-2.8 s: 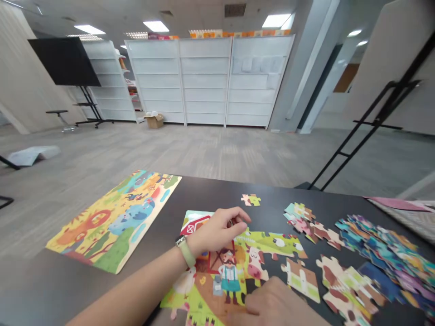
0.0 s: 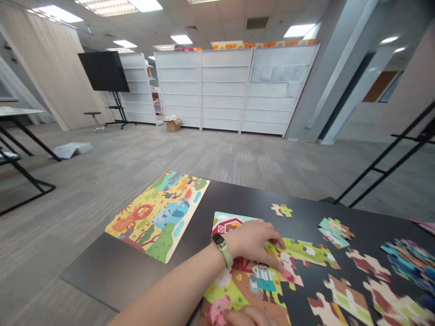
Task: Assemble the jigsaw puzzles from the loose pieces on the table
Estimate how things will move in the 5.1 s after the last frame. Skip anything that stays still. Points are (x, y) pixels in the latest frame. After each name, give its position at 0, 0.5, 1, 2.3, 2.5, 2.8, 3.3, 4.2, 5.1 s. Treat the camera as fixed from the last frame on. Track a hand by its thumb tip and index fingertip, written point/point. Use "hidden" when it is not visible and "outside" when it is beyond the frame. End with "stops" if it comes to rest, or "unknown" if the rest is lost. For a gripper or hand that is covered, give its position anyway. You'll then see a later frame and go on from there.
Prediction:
red tractor puzzle piece: (334, 237) (337, 239) (335, 240) (309, 241) stops
green and brown puzzle piece: (341, 229) (341, 229) (341, 229) (341, 229) (338, 228) (334, 227) (320, 224) hidden hidden
left hand: (284, 277)/(283, 252) (290, 283)/(290, 257) (290, 284)/(293, 262) (284, 284)/(292, 262) (283, 283)/(291, 260) (283, 283)/(291, 261) (283, 281)/(288, 259) (288, 280)/(293, 260) (287, 225)/(287, 209)

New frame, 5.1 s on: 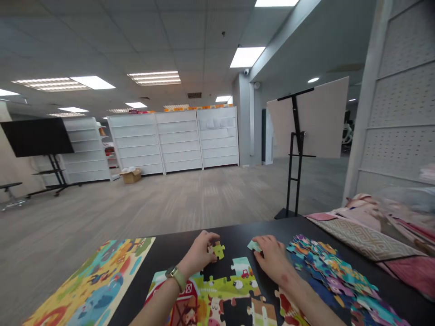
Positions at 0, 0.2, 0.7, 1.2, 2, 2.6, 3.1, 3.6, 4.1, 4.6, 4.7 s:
green and pale pink puzzle piece: (217, 250) (216, 254) (225, 258) (227, 260) outside outside stops
left hand: (219, 258)/(219, 240) (217, 248)/(216, 240) (227, 264)/(224, 264) (229, 279)/(229, 269) (209, 325)/(217, 304) outside/(217, 308) outside/(218, 308) outside/(207, 297) (199, 325)/(206, 291) outside/(208, 291) outside/(209, 291)
right hand: (259, 251)/(251, 243) (257, 250)/(248, 244) (233, 258)/(233, 269) (233, 255)/(235, 268) outside unknown

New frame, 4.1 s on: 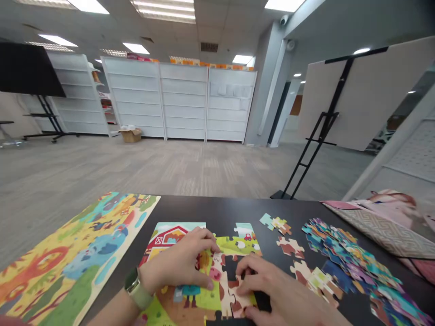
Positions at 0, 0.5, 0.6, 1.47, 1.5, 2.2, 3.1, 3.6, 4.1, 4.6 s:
cow-patterned edge puzzle piece: (240, 298) (237, 300) (237, 301) (238, 272) (239, 272) (242, 274) (244, 305) (244, 312) (223, 321) (240, 305)
right hand: (252, 313)/(245, 310) (250, 317)/(242, 310) (251, 316)/(241, 305) (249, 283)/(238, 272) (249, 282)/(238, 271) (255, 269)/(237, 263) (255, 306)/(237, 294) (255, 299)/(232, 302) outside/(230, 321) unknown

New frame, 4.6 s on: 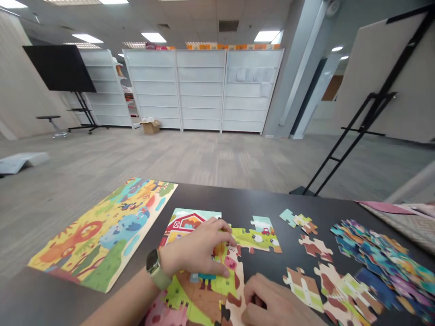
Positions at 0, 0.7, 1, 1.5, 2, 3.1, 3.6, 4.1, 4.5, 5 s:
cow-patterned edge puzzle piece: (257, 299) (281, 284) stops
white fence puzzle piece: (304, 288) (314, 299) (303, 313) (303, 325) outside stops
pale blue and green puzzle piece: hidden hidden hidden hidden outside hidden outside (233, 218) (229, 218) (229, 217)
left hand: (227, 279)/(238, 251) (222, 276)/(238, 254) (224, 279)/(237, 257) (224, 280)/(237, 256) (220, 275)/(237, 255) (220, 272)/(238, 252) (221, 280)/(238, 256) (224, 280)/(227, 215) (224, 279)/(226, 216) (222, 270)/(231, 232)

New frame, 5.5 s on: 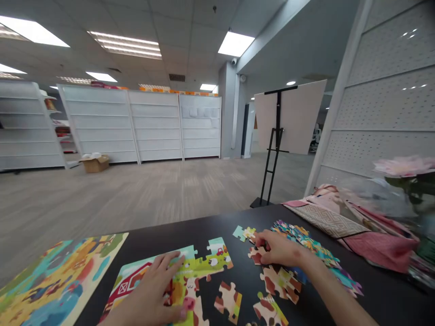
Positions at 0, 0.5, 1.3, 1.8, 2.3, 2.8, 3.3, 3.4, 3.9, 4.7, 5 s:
green and brown puzzle piece: (250, 234) (250, 234) (250, 234) (250, 234) (250, 234) (250, 234) (249, 232) (250, 233) (248, 256) (243, 263) (244, 262)
brown-spotted cow puzzle piece: (258, 254) (240, 260) (216, 274) (216, 276) (206, 278) (202, 271) stops
left hand: (178, 316)/(185, 260) (184, 309)/(186, 257) (186, 313)/(189, 260) (186, 312)/(189, 260) (181, 313)/(207, 275) (183, 311)/(210, 281) (186, 310)/(208, 278) (185, 309)/(207, 281) (196, 324)/(207, 285) (186, 308)/(197, 276) (185, 302)/(195, 274)
right hand: (266, 262)/(261, 252) (246, 253)/(238, 249) (216, 273)/(215, 264) (215, 267)/(219, 263) (212, 275)/(216, 276) (233, 293)/(234, 283) (250, 240)/(246, 232) (251, 238)/(247, 227) (245, 250)/(240, 244) (259, 278)/(249, 264) (277, 290)/(261, 264)

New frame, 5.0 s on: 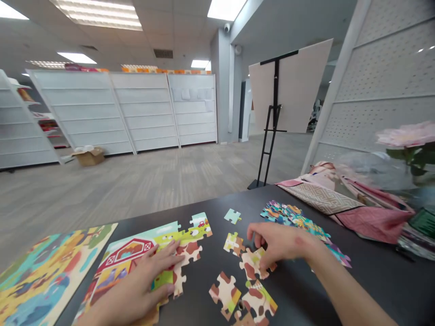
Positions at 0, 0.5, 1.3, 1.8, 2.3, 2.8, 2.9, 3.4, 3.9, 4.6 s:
green and brown puzzle piece: (235, 244) (235, 244) (210, 249) (207, 254) (229, 243) stops
white fence puzzle piece: (242, 323) (242, 323) hidden hidden (200, 298) (185, 315) (182, 318) (172, 323) (174, 321) (182, 315)
right hand: (266, 268)/(252, 244) (245, 234)/(234, 227) (206, 238)/(204, 234) (204, 246)/(206, 240) (204, 290)/(206, 283) (192, 304)/(194, 302) (193, 310)/(191, 305) outside outside/(184, 318) (203, 324)/(188, 319)

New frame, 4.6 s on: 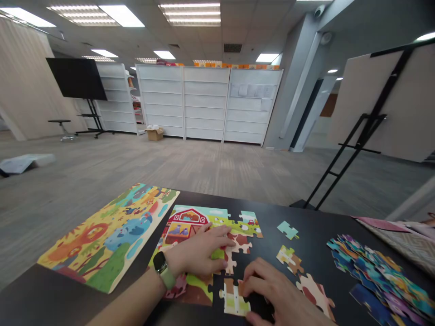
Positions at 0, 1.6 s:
white fence puzzle piece: (235, 298) (249, 293)
left hand: (227, 268)/(240, 248) outside
right hand: (258, 319)/(244, 305) (280, 279)/(271, 273)

